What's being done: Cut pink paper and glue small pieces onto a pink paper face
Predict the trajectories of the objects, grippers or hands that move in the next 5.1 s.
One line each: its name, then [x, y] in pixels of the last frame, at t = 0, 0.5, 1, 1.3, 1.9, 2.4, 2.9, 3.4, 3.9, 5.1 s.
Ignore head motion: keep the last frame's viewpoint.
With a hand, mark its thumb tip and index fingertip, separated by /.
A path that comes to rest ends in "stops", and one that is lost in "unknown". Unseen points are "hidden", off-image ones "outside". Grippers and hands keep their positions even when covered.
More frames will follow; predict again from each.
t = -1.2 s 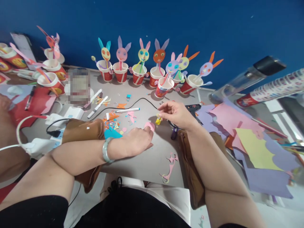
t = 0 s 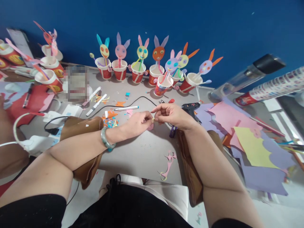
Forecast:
small yellow paper circle: [153, 116] [152, 116] [151, 112] [150, 114] [151, 111] [152, 111] [149, 119] [144, 122] stops
left hand: [153, 120]/[151, 124] [150, 116]/[150, 121] [148, 111]/[150, 118] [147, 112]/[148, 117] [151, 111]/[150, 116] [147, 114]/[150, 117] [146, 145]/[150, 136] [148, 149]/[148, 130] stops
right hand: [153, 120]/[152, 113] [151, 118]/[155, 117] [151, 112]/[155, 114] [151, 113]/[151, 115] [150, 112]/[153, 112] [151, 111]/[154, 111] [150, 117]/[152, 118] [147, 122]/[148, 124] [147, 123]/[146, 126] [147, 122]/[146, 122]

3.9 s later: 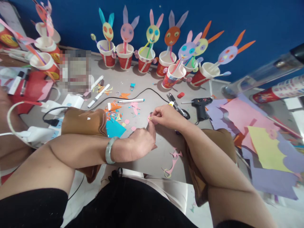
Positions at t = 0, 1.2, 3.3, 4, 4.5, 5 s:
small yellow paper circle: hidden hidden hidden [137, 112] [158, 113] [157, 118]
right hand: [153, 118]/[152, 120] [153, 117]/[152, 117] [126, 122]/[126, 125] [137, 112]/[139, 113] [156, 113]/[158, 105] [159, 117]/[154, 108]

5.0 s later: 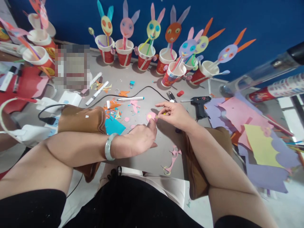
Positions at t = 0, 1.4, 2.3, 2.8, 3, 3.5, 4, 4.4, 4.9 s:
right hand: [158, 116]/[153, 106] [156, 116]/[152, 107] [156, 112]/[156, 102] [155, 113]/[157, 101] [155, 113]/[157, 101] [154, 113]/[157, 99] stops

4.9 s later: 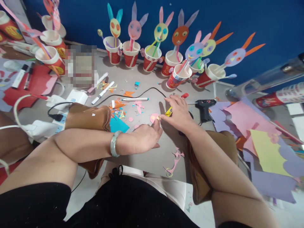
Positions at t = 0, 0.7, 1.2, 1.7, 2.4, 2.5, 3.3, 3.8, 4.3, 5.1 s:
right hand: [159, 114]/[162, 99] [159, 115]/[163, 98] [158, 115]/[162, 99] [159, 114]/[161, 100] [161, 112]/[159, 102] [163, 112]/[161, 102] [161, 113]/[161, 102] [157, 116]/[157, 103] [157, 117]/[156, 104] [156, 117]/[155, 105]

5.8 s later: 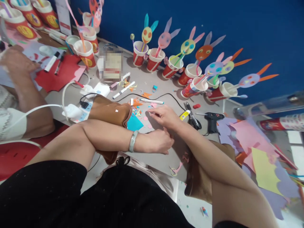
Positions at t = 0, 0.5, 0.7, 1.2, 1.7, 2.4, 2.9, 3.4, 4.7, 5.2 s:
small blue paper scrap: hidden hidden hidden hidden hidden [145, 109] [146, 112] [154, 107] [181, 121] [183, 121]
left hand: [167, 152]/[169, 137] [167, 151]/[167, 138] [167, 151]/[166, 139] [167, 152]/[169, 138] [167, 152]/[168, 141] [166, 151]/[167, 140] [166, 151]/[167, 141] [167, 151]/[166, 142] [180, 130]/[177, 128] [181, 122]/[178, 123]
right hand: [149, 114]/[146, 113] [140, 110]/[139, 110] [141, 110]/[140, 112] [144, 110]/[145, 112] [146, 111]/[148, 111] [142, 110]/[145, 112] [147, 113]/[146, 107] [151, 110]/[147, 108] [186, 120]/[188, 118] [182, 123]/[183, 121]

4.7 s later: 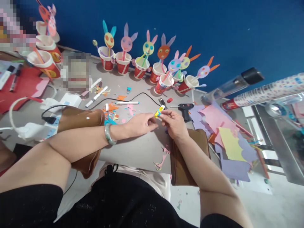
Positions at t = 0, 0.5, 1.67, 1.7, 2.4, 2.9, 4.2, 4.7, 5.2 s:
black-handled scissors: [166, 109] [166, 109] [166, 109] [166, 109] [166, 109] [166, 109] [169, 112] [170, 113] [186, 108]
left hand: [157, 126]/[154, 124] [155, 118]/[153, 119] [153, 114]/[152, 112] [153, 114]/[152, 112] [155, 116]/[155, 114] [157, 122]/[157, 122] [158, 122]/[156, 118] [156, 119]/[156, 116] [156, 117]/[156, 115]
right hand: [158, 115]/[161, 113] [155, 118]/[158, 117] [174, 113]/[174, 113] [174, 114]/[174, 114] [173, 115]/[175, 116] [171, 117]/[172, 117] [171, 118]/[173, 119] [174, 120]/[176, 121] [187, 116]/[192, 117]

